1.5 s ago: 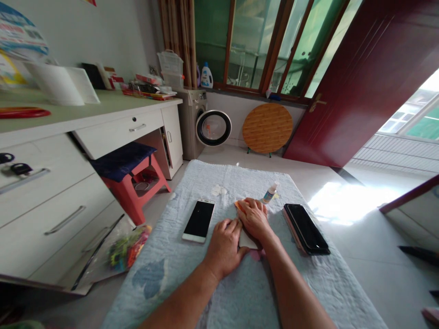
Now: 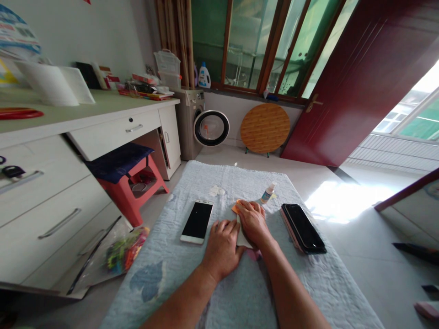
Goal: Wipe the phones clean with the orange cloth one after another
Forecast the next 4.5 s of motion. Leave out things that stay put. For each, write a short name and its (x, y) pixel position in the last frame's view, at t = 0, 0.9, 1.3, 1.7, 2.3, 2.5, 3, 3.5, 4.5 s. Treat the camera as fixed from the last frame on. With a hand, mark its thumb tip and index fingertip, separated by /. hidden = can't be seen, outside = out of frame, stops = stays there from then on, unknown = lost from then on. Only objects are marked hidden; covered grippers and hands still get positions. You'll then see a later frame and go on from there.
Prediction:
orange cloth: (237, 207) (237, 213) (244, 207) (240, 218) (244, 214) (246, 206) (252, 231) (247, 230) (248, 205)
right hand: (240, 212)/(234, 206) (239, 215)/(233, 215) (246, 211)/(242, 204) (244, 227)/(235, 220) (247, 220)/(243, 210) (247, 212)/(244, 202) (256, 245)/(250, 228) (250, 244)/(244, 227) (248, 205)/(248, 206)

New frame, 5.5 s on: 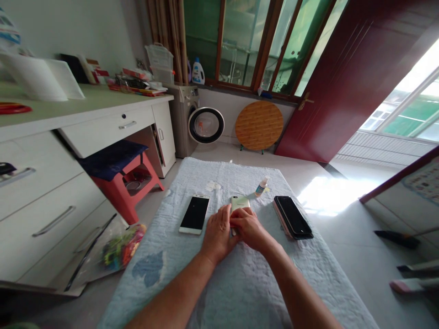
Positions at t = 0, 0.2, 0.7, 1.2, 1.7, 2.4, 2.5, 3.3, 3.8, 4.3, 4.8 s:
orange cloth: hidden hidden (243, 211) (239, 212) (243, 209) (233, 212) (232, 216) (239, 233) (238, 231) (250, 231) (236, 220)
left hand: (239, 232)/(233, 206) (237, 232)/(233, 207) (244, 234)/(237, 215) (242, 234)/(233, 205) (241, 232)/(234, 211) (230, 232)/(231, 202) (226, 228)/(230, 204) (230, 222)/(237, 219) (232, 222)/(238, 218) (232, 225)/(238, 219) (232, 222)/(235, 210)
right hand: (232, 227)/(225, 228) (237, 233)/(226, 236) (245, 215)/(240, 213) (241, 219)/(234, 215) (244, 216)/(238, 215) (233, 224)/(225, 225) (232, 228)/(225, 231) (241, 232)/(239, 233) (237, 230)/(237, 230) (254, 233)/(250, 233) (237, 222)/(232, 223)

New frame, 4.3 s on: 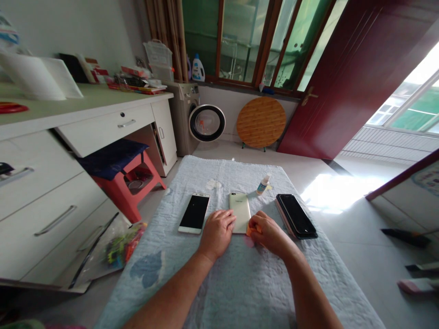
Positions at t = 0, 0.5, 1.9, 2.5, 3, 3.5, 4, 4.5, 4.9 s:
orange cloth: (251, 230) (236, 219) (242, 202) (244, 215) (244, 228) (242, 210) (237, 194) (230, 194) (242, 196)
left hand: (232, 224)/(239, 218) (232, 221)/(236, 209) (232, 224)/(238, 217) (233, 224)/(238, 217) (235, 225)/(238, 218) (235, 227)/(238, 217) (235, 228)/(238, 217) (240, 234)/(238, 218) (241, 233)/(238, 218)
right hand: (255, 232)/(251, 233) (237, 221)/(232, 222) (245, 203)/(243, 197) (248, 218)/(245, 217) (247, 229)/(245, 234) (243, 213)/(239, 210) (241, 197)/(238, 196) (233, 194)/(231, 195) (245, 197)/(244, 196)

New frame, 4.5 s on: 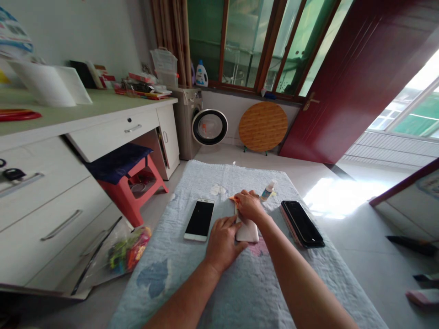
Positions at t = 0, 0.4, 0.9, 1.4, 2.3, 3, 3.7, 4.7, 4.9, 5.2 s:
orange cloth: (235, 200) (247, 202) (251, 227) (253, 238) (252, 230) (239, 201) hidden (247, 205) (244, 203) (245, 224)
left hand: (247, 242)/(244, 225) (247, 241)/(244, 225) (248, 240)/(244, 226) (240, 232)/(244, 227) (248, 242)/(244, 228) (250, 240)/(245, 229) (250, 240)/(237, 214) stops
right hand: (238, 200)/(235, 201) (250, 203)/(249, 202) (254, 231)/(253, 230) (254, 242)/(255, 244) (252, 231)/(253, 231) (243, 203)/(239, 204) (234, 217)/(230, 218) (247, 213)/(243, 206) (243, 211)/(237, 205) (248, 238)/(238, 225)

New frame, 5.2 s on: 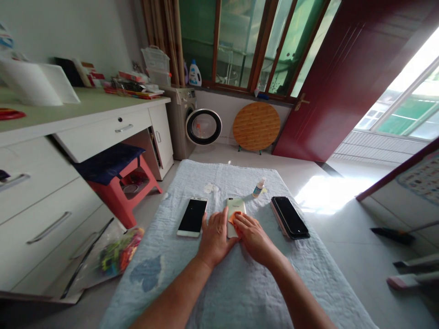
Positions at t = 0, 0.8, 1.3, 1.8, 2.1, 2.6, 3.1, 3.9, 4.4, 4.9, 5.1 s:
orange cloth: (235, 218) (258, 215) (259, 217) (270, 225) stops
gold-backed phone: (237, 216) (238, 218) (238, 218) (238, 219) (237, 216) (240, 210) (240, 207) (236, 218) (247, 214) (291, 212) (289, 212)
left hand: (238, 234)/(229, 208) (240, 236)/(233, 219) (238, 236)/(234, 220) (230, 225)/(232, 219) (231, 226)/(235, 220) (234, 232)/(241, 227) (231, 228)/(236, 214) (222, 224)/(229, 212) stops
right hand: (239, 233)/(229, 221) (261, 219)/(255, 214) (257, 222)/(254, 228) (253, 220)/(251, 223) (242, 226)/(243, 221) (245, 223)/(247, 208) (248, 224)/(240, 211) (231, 230)/(242, 212) (249, 230)/(253, 209) (288, 221)/(302, 207) (286, 221)/(298, 208)

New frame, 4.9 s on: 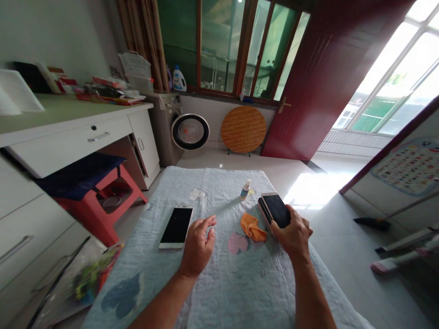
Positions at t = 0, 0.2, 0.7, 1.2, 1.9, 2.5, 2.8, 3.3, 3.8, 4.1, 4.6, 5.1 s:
orange cloth: (252, 228) (252, 228) (252, 228) (247, 224) (242, 223) (233, 229) (212, 237) (218, 221) (207, 229) (210, 234) (210, 228) (214, 229)
white phone with black screen: (177, 227) (177, 227) (177, 227) (180, 220) (206, 228) (211, 232) (215, 228) stops
left hand: (210, 229)/(216, 218) (210, 229)/(216, 218) (208, 227)/(214, 216) (178, 217)/(179, 205) (206, 226)/(207, 214) (209, 261)/(210, 214) (216, 251)/(210, 213) (221, 252)/(210, 217) stops
right hand: (274, 220)/(286, 206) (272, 221)/(283, 207) (272, 221)/(285, 207) (251, 227)/(245, 217) (246, 227)/(240, 225) (239, 228)/(232, 226) (218, 240)/(211, 243) (222, 225)/(216, 224) (210, 239)/(205, 247) (216, 239)/(207, 241) (212, 233)/(204, 235) (216, 230)/(209, 232)

